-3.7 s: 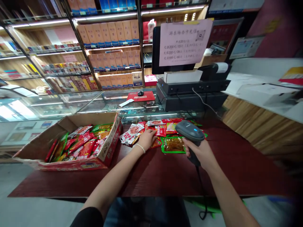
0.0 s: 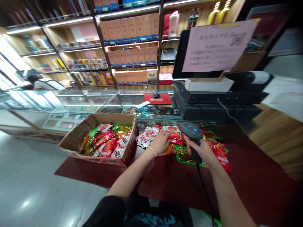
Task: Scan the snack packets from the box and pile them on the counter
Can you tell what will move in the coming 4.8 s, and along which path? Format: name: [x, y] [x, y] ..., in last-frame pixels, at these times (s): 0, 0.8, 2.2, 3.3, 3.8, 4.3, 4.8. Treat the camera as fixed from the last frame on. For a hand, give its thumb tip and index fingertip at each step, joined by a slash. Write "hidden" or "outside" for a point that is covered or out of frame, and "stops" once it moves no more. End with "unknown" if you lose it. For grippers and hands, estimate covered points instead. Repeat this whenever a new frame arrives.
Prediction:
black handheld barcode scanner: [192, 135] [140, 130] [180, 141] [271, 181] [251, 169] [183, 138] [133, 126]
large red snack packet: [109, 148] [109, 148] [148, 131] [217, 151] [222, 153] stops
left hand: [171, 141]/[171, 133] [108, 143]/[106, 139] [151, 131]/[150, 132] [208, 147]/[217, 149] [208, 142]/[214, 140] [149, 130]/[153, 125] [107, 137]/[108, 134]
right hand: [185, 140]/[188, 141] [136, 137]/[142, 139] [175, 145]/[178, 146] [257, 178]/[259, 189] [240, 167]/[241, 176] [176, 141]/[180, 147] [129, 132]/[134, 136]

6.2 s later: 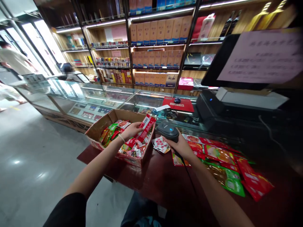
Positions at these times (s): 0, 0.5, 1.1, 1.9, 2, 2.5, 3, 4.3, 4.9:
black handheld barcode scanner: [168, 132] [184, 136] [265, 170] [260, 166] [246, 159] [174, 131] [155, 127] [175, 133] [183, 130]
red snack packet with white label: [146, 127] [162, 127] [211, 143] [215, 145] [206, 143] hidden hidden hidden hidden
small white and pink snack packet: hidden hidden hidden hidden hidden hidden [140, 141] [151, 119] [155, 123]
left hand: [146, 130]/[147, 127] [158, 128]/[159, 126] [206, 141]/[210, 140] [208, 145]/[213, 139] [199, 138]/[204, 134] [136, 125]/[138, 122] [136, 137]/[136, 134] [152, 117]/[150, 118] [156, 122]/[152, 121]
right hand: [164, 140]/[167, 133] [180, 144]/[181, 142] [254, 169]/[257, 181] [249, 166]/[251, 178] [235, 160]/[238, 171] [167, 135]/[172, 142] [150, 131]/[154, 135] [171, 136]/[173, 133] [179, 134]/[182, 136]

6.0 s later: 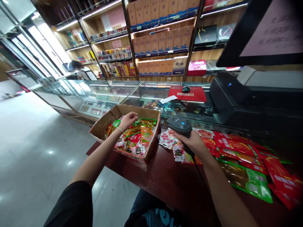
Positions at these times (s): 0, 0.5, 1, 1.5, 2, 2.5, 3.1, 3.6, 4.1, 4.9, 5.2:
black handheld barcode scanner: [180, 129] [167, 124] [179, 126] [197, 133] [241, 148] outside outside [232, 141] [160, 123] [169, 122] [173, 124]
green-edged snack packet: [148, 124] [150, 124] [144, 113] [159, 116] [188, 124] [235, 137] [241, 141] [235, 140] stops
orange snack packet: hidden hidden hidden hidden hidden hidden hidden hidden [142, 131] [148, 133] [149, 133]
left hand: [138, 118]/[138, 116] [146, 130]/[147, 121] [144, 115]/[143, 113] [158, 118]/[157, 118] [190, 127]/[183, 127] [231, 138]/[230, 135] [241, 145]/[246, 141] [170, 121]/[173, 117] [130, 125]/[131, 122] [147, 141]/[151, 130] [146, 140]/[151, 129]
right hand: [173, 134]/[178, 138] [162, 131]/[168, 134] [172, 131]/[176, 136] [189, 137]/[193, 136] [228, 153]/[235, 161] outside outside [219, 143]/[222, 152] [155, 128]/[161, 132] [163, 127]/[169, 132] [168, 129]/[172, 134]

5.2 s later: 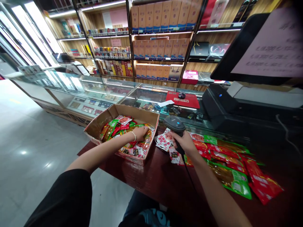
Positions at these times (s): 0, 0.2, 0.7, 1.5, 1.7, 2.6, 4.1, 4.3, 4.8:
black handheld barcode scanner: [175, 127] [179, 128] [189, 131] [205, 141] [203, 145] [237, 163] [211, 145] [178, 133] [164, 130]
orange snack packet: [148, 135] [146, 134] [150, 122] [170, 128] [172, 129] [189, 139] [234, 177] stops
left hand: [144, 141]/[148, 131] [143, 136]/[145, 132] [148, 115]/[147, 117] [169, 127]/[171, 127] [172, 133]/[170, 131] [186, 143]/[186, 140] [159, 137]/[161, 132] [131, 136]/[132, 132] [136, 140]/[137, 138]
right hand: [169, 132]/[172, 137] [173, 132]/[175, 137] [182, 135]/[184, 142] [197, 144]/[199, 151] [197, 149]/[200, 154] [229, 167]/[231, 171] [202, 146]/[204, 152] [171, 137]/[175, 144] [158, 134]/[162, 139]

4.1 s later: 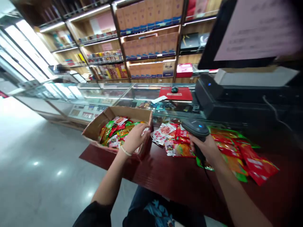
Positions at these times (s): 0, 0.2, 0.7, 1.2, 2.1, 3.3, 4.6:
black handheld barcode scanner: [196, 133] [166, 126] [154, 125] [161, 122] [173, 119] [171, 120] [164, 116]
white snack packet with red lettering: hidden [140, 137] [140, 137] [140, 136] [143, 109] [141, 103] [156, 130]
left hand: [149, 131]/[151, 127] [125, 134]/[126, 130] [130, 138]/[131, 135] [141, 138]/[136, 136] [142, 103]/[146, 109] [141, 107]/[141, 106] [123, 116]/[121, 114]
right hand: [188, 135]/[192, 141] [159, 130]/[165, 136] [148, 129]/[153, 134] [155, 128]/[160, 131] [166, 123]/[169, 127] [166, 125]/[169, 124] [158, 119]/[160, 124]

